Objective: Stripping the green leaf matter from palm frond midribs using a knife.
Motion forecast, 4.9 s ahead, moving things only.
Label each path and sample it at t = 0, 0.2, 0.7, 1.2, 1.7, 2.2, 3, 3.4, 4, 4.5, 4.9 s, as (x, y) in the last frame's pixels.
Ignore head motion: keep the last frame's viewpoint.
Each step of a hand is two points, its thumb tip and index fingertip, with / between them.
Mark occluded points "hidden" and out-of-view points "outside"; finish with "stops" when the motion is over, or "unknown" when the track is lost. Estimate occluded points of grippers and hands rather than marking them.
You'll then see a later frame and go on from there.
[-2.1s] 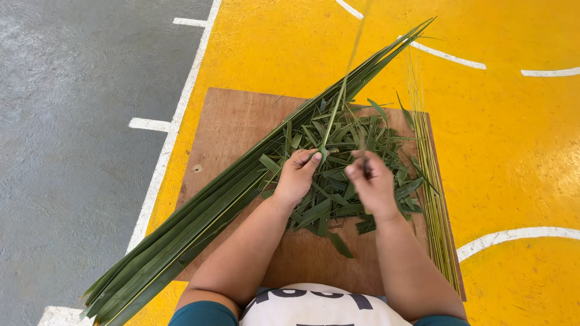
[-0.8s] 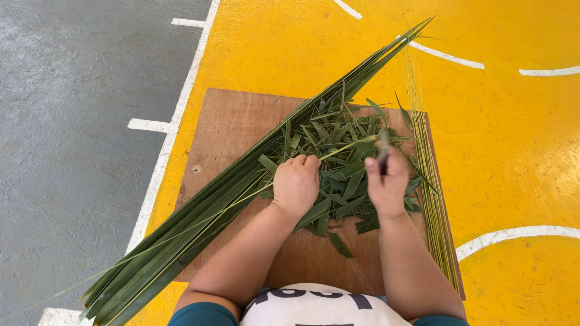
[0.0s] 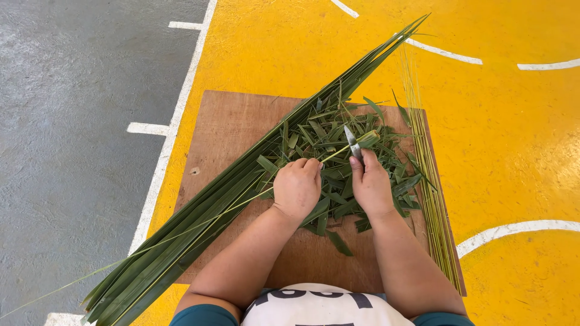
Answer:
knife with yellow and black handle: (359, 158) (368, 154) (373, 157) (377, 172) (358, 168) (343, 169) (375, 152) (372, 171) (395, 170) (390, 157) (342, 173)
thin palm leaf midrib: (207, 222) (207, 219) (207, 217) (206, 221) (221, 218) (230, 231) (233, 223) (231, 221) (230, 218) (231, 217) (244, 219)
left hand: (320, 166)/(315, 170) (317, 167)/(312, 171) (319, 169)/(315, 172) (313, 167)/(309, 172) (305, 157)/(299, 164) (319, 166)/(317, 179) (321, 171)/(318, 182) (319, 171)/(314, 178) (322, 175)/(319, 178) (312, 161)/(307, 169) (317, 164)/(316, 173)
right hand: (352, 159)/(357, 154) (363, 154)/(370, 157) (367, 155)/(373, 135) (381, 148)/(370, 138) (350, 170)/(375, 134) (334, 170)/(359, 139) (367, 154)/(378, 132) (371, 151)/(369, 136) (395, 145)/(390, 148) (378, 156)/(407, 128) (337, 177)/(354, 141)

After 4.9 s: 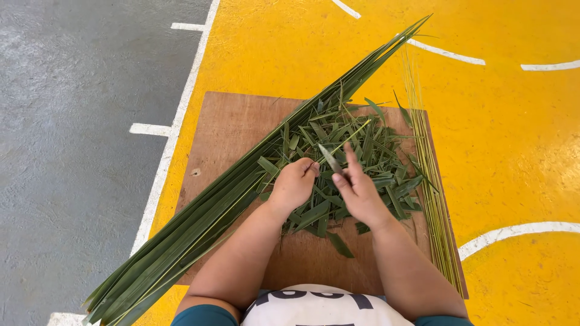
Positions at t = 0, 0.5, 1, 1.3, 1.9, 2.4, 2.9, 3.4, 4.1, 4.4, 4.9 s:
knife with yellow and black handle: (341, 173) (342, 169) (340, 167) (350, 162) (382, 154) (354, 166) (354, 182) (376, 172) (343, 168) (337, 173) (337, 172)
thin palm leaf midrib: (243, 219) (246, 225) (245, 217) (245, 218) (245, 216) (231, 212) (218, 213) (394, 77) (340, 76) (370, 76) (383, 80)
left hand: (316, 164)/(315, 173) (320, 165)/(317, 178) (318, 167)/(315, 171) (320, 169)/(316, 175) (322, 173)/(317, 179) (317, 170)/(309, 178) (321, 182)/(311, 189) (330, 171)/(327, 162) (317, 159)/(324, 165) (322, 164)/(331, 167) (323, 166)/(327, 174)
right hand: (336, 176)/(353, 141) (335, 174)/(339, 146) (333, 175)/(337, 147) (342, 167)/(347, 141) (371, 151)/(388, 129) (351, 169)/(359, 138) (343, 190)/(344, 176) (370, 156)/(369, 161) (345, 170)/(337, 156) (335, 177)/(330, 152) (337, 176)/(336, 150)

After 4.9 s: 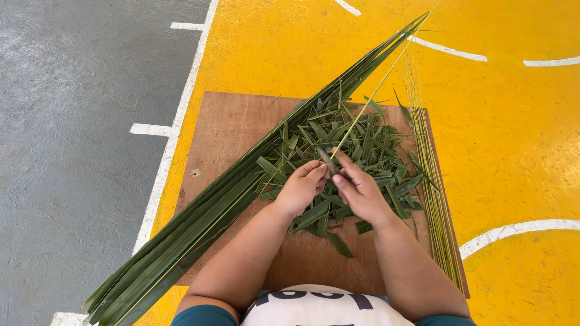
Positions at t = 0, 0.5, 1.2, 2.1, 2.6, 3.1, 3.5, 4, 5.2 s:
knife with yellow and black handle: (337, 173) (336, 171) (372, 159) (342, 169) (346, 167) (386, 160) (374, 171) (336, 174) (386, 164)
thin palm leaf midrib: (383, 80) (389, 81) (418, 95) (396, 86) (400, 94) (432, 109) (379, 87) (382, 97) (393, 126)
left hand: (324, 167)/(327, 175) (323, 170)/(320, 178) (330, 177)/(321, 187) (326, 170)/(329, 166) (331, 172)/(334, 174) (334, 182)/(340, 187) (322, 168)/(328, 170) (325, 168)/(327, 170) (326, 177)/(330, 178)
right hand: (338, 177)/(336, 151) (334, 179)/(333, 152) (369, 158)/(370, 134) (338, 171)/(337, 149) (341, 169)/(343, 147) (384, 149)/(387, 132) (374, 157)/(373, 137) (329, 180)/(331, 151) (386, 151)/(388, 133)

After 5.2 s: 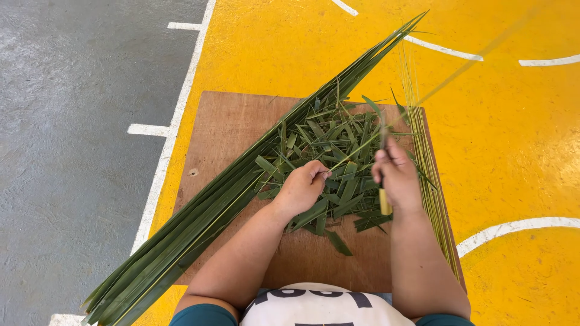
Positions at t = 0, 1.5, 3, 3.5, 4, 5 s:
knife with yellow and black handle: (383, 163) (399, 158) (359, 172) (344, 170) (368, 165) (407, 155)
thin palm leaf midrib: (390, 125) (375, 151) (339, 161) (344, 154) (347, 167) (344, 175)
left hand: (324, 176)/(328, 177) (325, 181)/(329, 183) (320, 176)/(325, 174) (324, 174)/(326, 170) (329, 182)/(335, 182) (327, 184)/(331, 190)
right hand: (383, 150)/(385, 132) (397, 144)/(401, 127) (358, 157)/(361, 139) (339, 167)/(336, 154) (367, 153)/(369, 137) (409, 141)/(413, 129)

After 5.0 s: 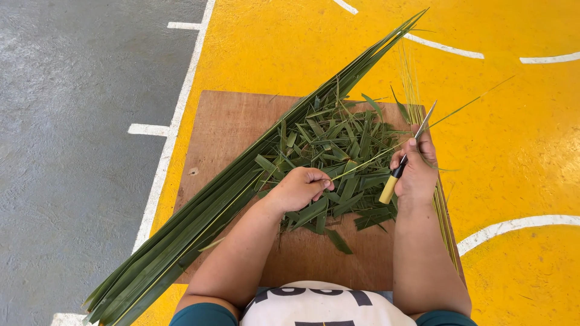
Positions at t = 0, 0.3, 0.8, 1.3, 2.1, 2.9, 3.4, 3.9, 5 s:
knife with yellow and black handle: (407, 154) (413, 155) (407, 155) (371, 165) (368, 163) (404, 157) (359, 171) (400, 149) (369, 169)
thin palm leaf midrib: (344, 174) (332, 177) (266, 186) (195, 192) (203, 209) (171, 208) (243, 186) (352, 155) (393, 97)
left hand: (327, 183)/(331, 189) (318, 183)/(320, 185) (258, 191)/(262, 189) (192, 197)/(197, 198) (196, 214)/(203, 217) (146, 224)/(152, 222) (229, 197)/(239, 195) (295, 188)/(300, 192) (308, 184)/(309, 194)
right hand: (409, 140)/(413, 128) (418, 137)/(421, 127) (411, 138)/(415, 128) (372, 147)/(366, 134) (368, 151)/(364, 132) (411, 139)/(411, 126) (348, 168)/(343, 146) (391, 137)/(390, 135) (382, 147)/(358, 138)

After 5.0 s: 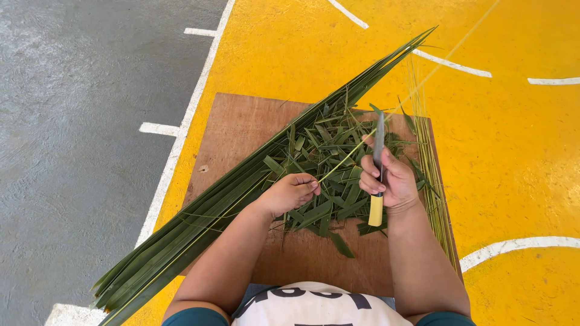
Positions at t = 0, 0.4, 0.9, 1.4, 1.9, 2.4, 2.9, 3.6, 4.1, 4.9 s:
knife with yellow and black handle: (378, 170) (357, 184) (365, 179) (339, 193) (369, 174) (366, 182) (330, 183) (354, 169) (357, 164) (335, 177)
thin palm leaf midrib: (403, 101) (400, 102) (428, 109) (422, 98) (430, 103) (410, 100) (370, 95) (394, 99) (400, 96) (377, 94)
left hand: (316, 183)/(317, 193) (313, 184)/(312, 194) (312, 182)/(316, 192) (312, 183)/(312, 193) (314, 182)/(314, 191) (310, 183)/(299, 192) (310, 176)/(302, 187) (317, 183)/(309, 193) (318, 181)/(308, 192) (311, 177)/(301, 190)
right hand: (391, 150)/(368, 140) (359, 166)/(334, 160) (369, 162)/(345, 155) (338, 178)/(316, 176) (377, 153)/(351, 142) (372, 164)/(341, 155) (322, 190)/(319, 160) (344, 169)/(344, 146) (348, 164)/(349, 142) (327, 182)/(323, 158)

